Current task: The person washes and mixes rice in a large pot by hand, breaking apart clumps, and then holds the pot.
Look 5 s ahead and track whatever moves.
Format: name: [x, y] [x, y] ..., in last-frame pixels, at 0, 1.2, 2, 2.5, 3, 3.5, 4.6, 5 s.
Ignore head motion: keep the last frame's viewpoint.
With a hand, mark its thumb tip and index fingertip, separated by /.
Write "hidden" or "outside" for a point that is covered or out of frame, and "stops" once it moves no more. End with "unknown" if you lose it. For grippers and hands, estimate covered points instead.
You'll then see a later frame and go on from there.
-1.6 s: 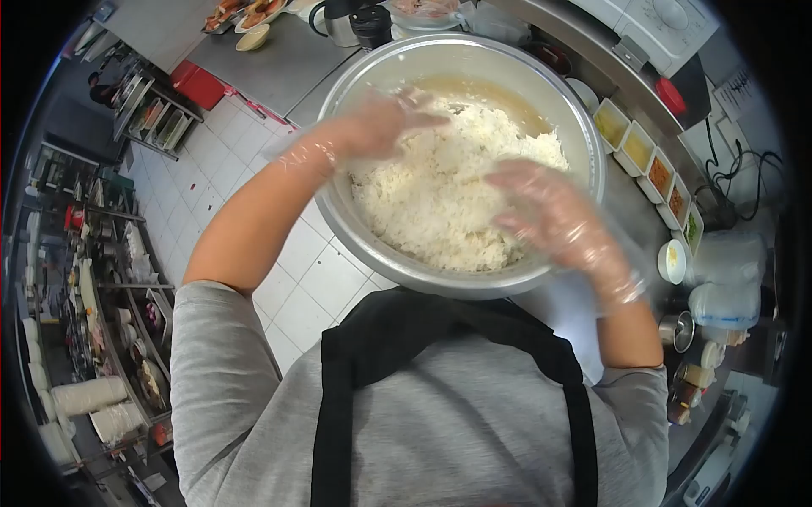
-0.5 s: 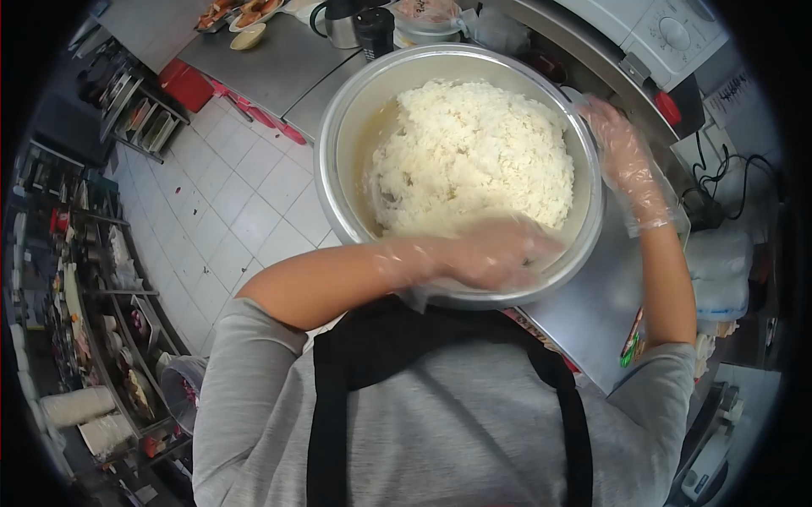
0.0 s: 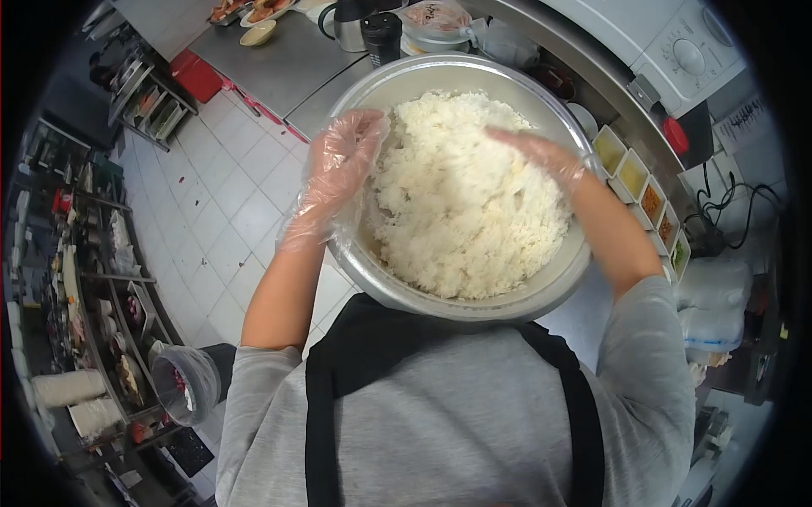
cooked white rice: [469, 195] [465, 196] [457, 191] [456, 212] [477, 213] [477, 212] [479, 192] [473, 206]
left hand: [382, 131]/[381, 119] [408, 98]/[405, 85] [407, 92]/[396, 79] [448, 132]/[439, 133] [446, 232]/[443, 168] [446, 223]/[427, 157] [435, 88]/[433, 80] [438, 95]/[458, 112]
right hand: [483, 138]/[495, 125] [493, 125]/[481, 98] [426, 79]/[429, 97] [475, 198]/[456, 134] [516, 161]/[475, 120] [474, 144]/[460, 131] [505, 114]/[511, 80] [497, 173]/[502, 139]

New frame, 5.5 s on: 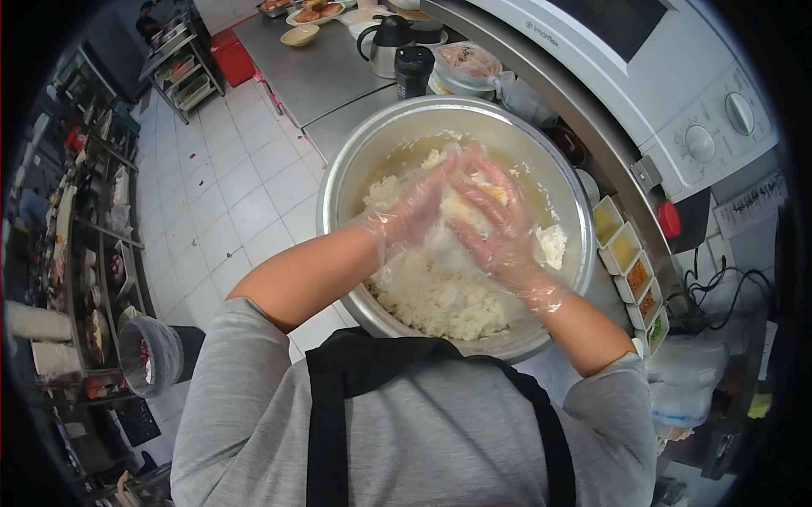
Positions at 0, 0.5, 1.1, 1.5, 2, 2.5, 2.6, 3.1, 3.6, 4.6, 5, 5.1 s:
left hand: [460, 155]/[474, 158] [455, 163]/[459, 163] [442, 148]/[454, 151] [456, 149]/[453, 145] [445, 234]/[442, 200] [453, 141]/[452, 136] [454, 142]/[458, 139] [465, 167]/[479, 163] [481, 168]/[476, 161] [470, 139]/[479, 148] [467, 140]/[486, 155] [480, 146]/[491, 157]
right hand: [453, 223]/[456, 189] [448, 184]/[455, 135] [451, 192]/[436, 149] [495, 160]/[498, 148] [465, 262]/[452, 190] [451, 166]/[462, 145] [464, 153]/[469, 135] [468, 168]/[477, 137] [492, 152]/[496, 120] [495, 167]/[496, 154] [468, 176]/[499, 135] [488, 155]/[514, 122]

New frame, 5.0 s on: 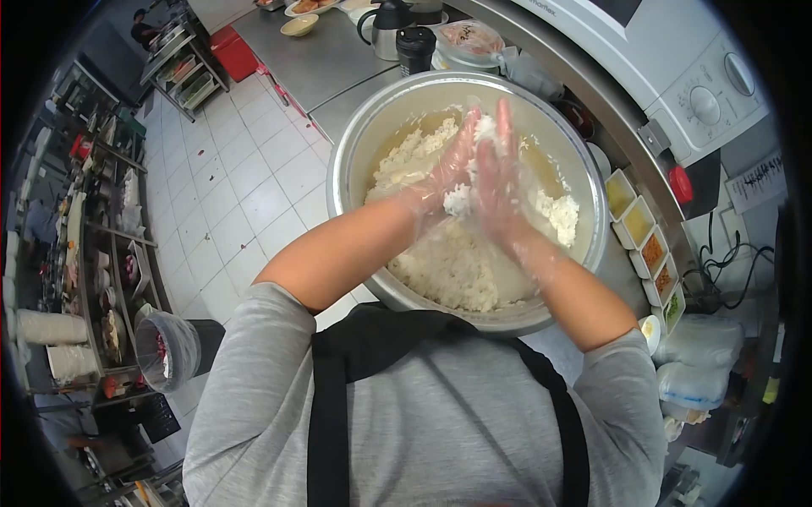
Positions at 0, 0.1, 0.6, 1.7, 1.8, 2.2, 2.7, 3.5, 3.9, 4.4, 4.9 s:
cooked white rice: [462, 231] [468, 229] [472, 230] [458, 230] [461, 224] [470, 231] [466, 227] [475, 217] [471, 227] [472, 231] [456, 231]
left hand: [472, 107]/[493, 124] [485, 111]/[498, 125] [493, 113]/[498, 114] [440, 109]/[440, 134] [453, 116]/[451, 139] [485, 195]/[476, 174] [431, 239]/[441, 185] [468, 112]/[487, 108] [471, 143]/[472, 126] [456, 190]/[453, 161] [422, 187]/[409, 150]
right hand: [476, 141]/[504, 102] [494, 120]/[518, 89] [517, 115]/[521, 108] [470, 157]/[425, 165] [487, 186]/[444, 145] [474, 158]/[461, 137] [490, 224]/[483, 178] [488, 156]/[503, 117] [452, 149]/[469, 100] [520, 199]/[508, 164] [426, 164]/[414, 144]

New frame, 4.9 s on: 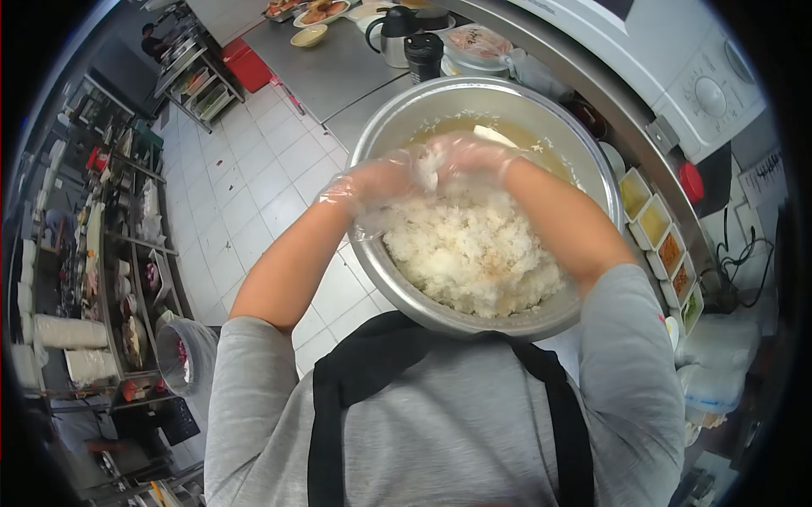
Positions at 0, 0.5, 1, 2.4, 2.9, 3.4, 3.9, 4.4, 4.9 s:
cooked white rice: [469, 238] [479, 236] [469, 239] [477, 244] [482, 221] [472, 234] [487, 224] [479, 227] [477, 234]
left hand: [433, 195]/[420, 158] [483, 119]/[493, 125] [458, 118]/[488, 122] [471, 177]/[481, 149] [424, 198]/[424, 157] [406, 163]/[396, 136] [460, 127]/[446, 102] [452, 129]/[421, 78] [457, 226]/[463, 164]
right hand: [437, 172]/[425, 153] [491, 121]/[493, 130] [466, 142]/[478, 100] [501, 155]/[506, 133] [487, 299]/[453, 294] [447, 125]/[441, 108] [499, 123]/[492, 124] [475, 171]/[460, 113] [488, 235]/[480, 167]

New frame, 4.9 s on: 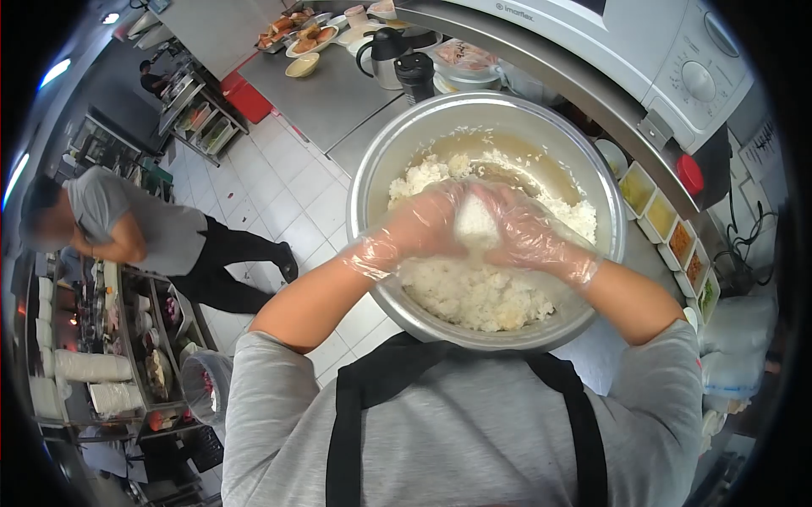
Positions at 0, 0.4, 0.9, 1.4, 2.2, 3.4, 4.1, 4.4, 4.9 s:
cooked white rice: [482, 253] [487, 247] [474, 251] [463, 254] [465, 261] [482, 258] [489, 246] [487, 249] [495, 244]
left hand: [462, 248]/[462, 185] [458, 241]/[451, 192] [493, 140]/[462, 104] [437, 130]/[464, 135] [478, 157]/[493, 147] [440, 156]/[437, 152] [456, 111]/[456, 107] [446, 108]/[462, 106] [453, 134]/[474, 113]
right hand: [493, 252]/[479, 187] [475, 210]/[470, 187] [486, 93]/[484, 92] [465, 140]/[461, 126] [477, 154]/[463, 125] [445, 187]/[440, 149] [472, 128]/[472, 107] [465, 139]/[472, 131] [439, 191]/[448, 137]

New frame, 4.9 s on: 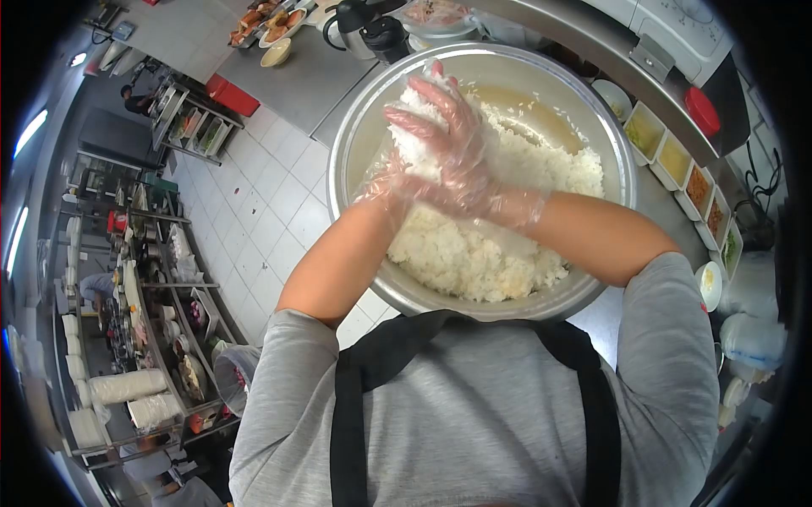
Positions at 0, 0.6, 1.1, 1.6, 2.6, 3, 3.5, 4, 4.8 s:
cooked white rice: [482, 215] [478, 220] [473, 227] [480, 223] [482, 214] [479, 206] [455, 210] stops
left hand: [414, 98]/[442, 70] [432, 124]/[433, 115] [442, 158]/[427, 129] [418, 75]/[437, 81] [440, 107]/[441, 101] [348, 86]/[344, 80] [403, 207]/[403, 144] [461, 172]/[459, 131] [400, 248]/[412, 180]
right hand: [404, 165]/[405, 103] [444, 97]/[451, 77] [428, 168]/[422, 119] [426, 96]/[435, 75] [464, 94]/[457, 81] [427, 120]/[443, 120] [532, 267]/[501, 217] [447, 172]/[432, 122] [548, 142]/[554, 139]

